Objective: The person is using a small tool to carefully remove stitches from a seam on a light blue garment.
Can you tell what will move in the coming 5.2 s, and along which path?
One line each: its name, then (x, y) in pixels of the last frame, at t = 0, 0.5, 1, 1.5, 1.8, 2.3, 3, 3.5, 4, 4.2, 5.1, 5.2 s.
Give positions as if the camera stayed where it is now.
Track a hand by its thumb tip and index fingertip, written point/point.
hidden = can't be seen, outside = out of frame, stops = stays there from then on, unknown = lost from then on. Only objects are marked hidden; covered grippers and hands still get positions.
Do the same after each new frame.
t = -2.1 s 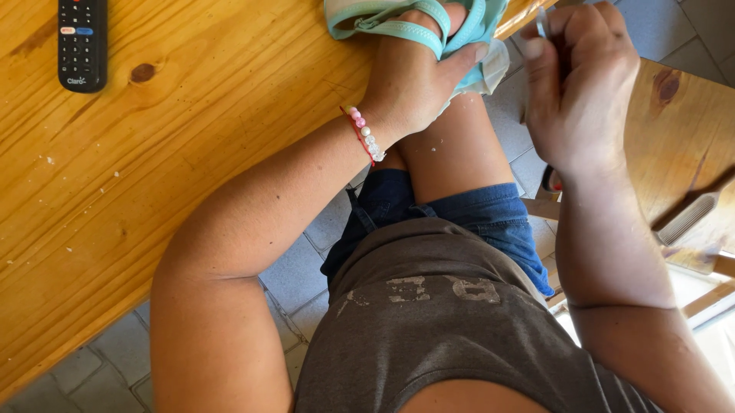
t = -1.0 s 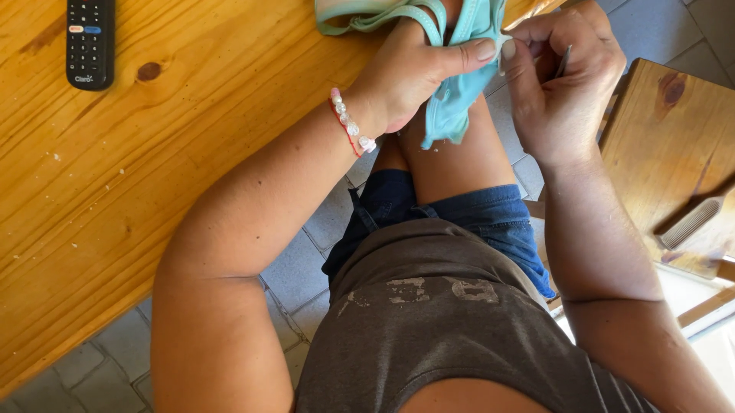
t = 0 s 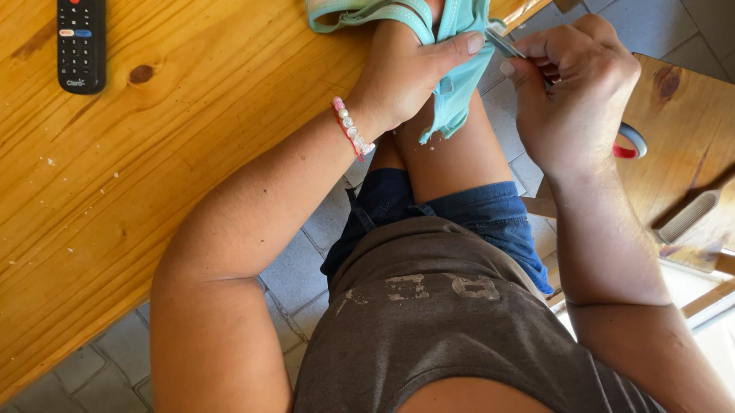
scissors with red and grey handles: (560, 88) (562, 89) (561, 91) (562, 91) (568, 85) (554, 91) (535, 86) (538, 89) (565, 96) (560, 95) (554, 92) (550, 92)
left hand: (480, 37)/(487, 25) (484, 47)/(480, 39) (484, 45)/(488, 24) (484, 51)/(485, 16) (483, 53)/(490, 18) (479, 32)/(482, 10) (487, 47)/(475, 27) (484, 38)/(488, 18) (477, 35)/(476, 19) (478, 37)/(476, 20) (486, 41)/(481, 32) (485, 44)/(483, 27)
right hand: (518, 62)/(522, 62) (515, 58)/(520, 60) (512, 60)/(527, 71) (515, 60)/(524, 67) (530, 44)/(537, 49) (514, 38)/(520, 47) (503, 38)/(503, 47) (506, 42)/(532, 24) (520, 69)/(518, 55) (515, 69)/(522, 68) (527, 39)/(530, 33) (496, 44)/(507, 38)

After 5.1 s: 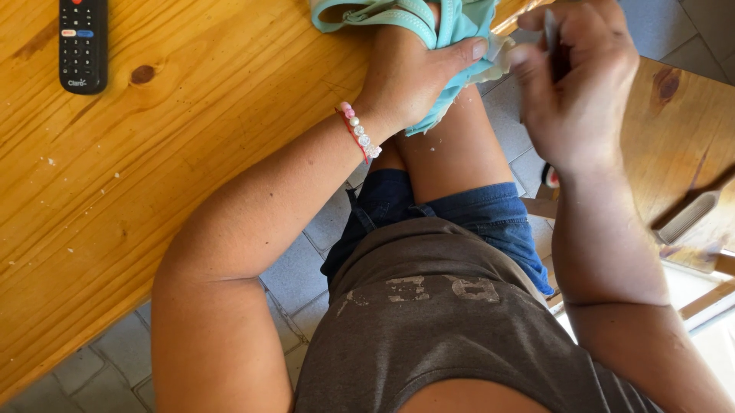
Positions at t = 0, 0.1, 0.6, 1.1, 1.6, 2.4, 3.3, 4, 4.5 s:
scissors with red and grey handles: (552, 92) (548, 91) (543, 91) (538, 90) (532, 91) (559, 91) (564, 90) (568, 92) (553, 89)
left hand: (484, 41)/(479, 32) (484, 44)/(481, 27) (467, 34)/(454, 33) (472, 29)/(459, 21) (477, 36)/(476, 31) (473, 35)/(470, 23) (473, 40)/(473, 22) (472, 46)/(467, 27) (477, 46)/(477, 11)
right hand: (525, 38)/(528, 33) (494, 44)/(505, 38) (499, 38)/(505, 48) (500, 37)/(504, 50) (506, 44)/(518, 28) (519, 67)/(519, 59) (524, 62)/(529, 63) (526, 61)/(515, 54) (541, 39)/(537, 32)

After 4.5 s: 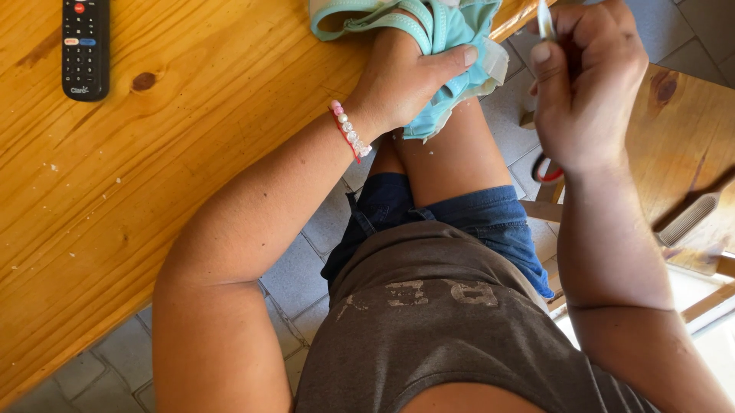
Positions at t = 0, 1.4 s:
left hand: (475, 48)/(474, 13) (484, 39)/(486, 31)
right hand: (539, 40)/(535, 34) (502, 33)/(510, 44)

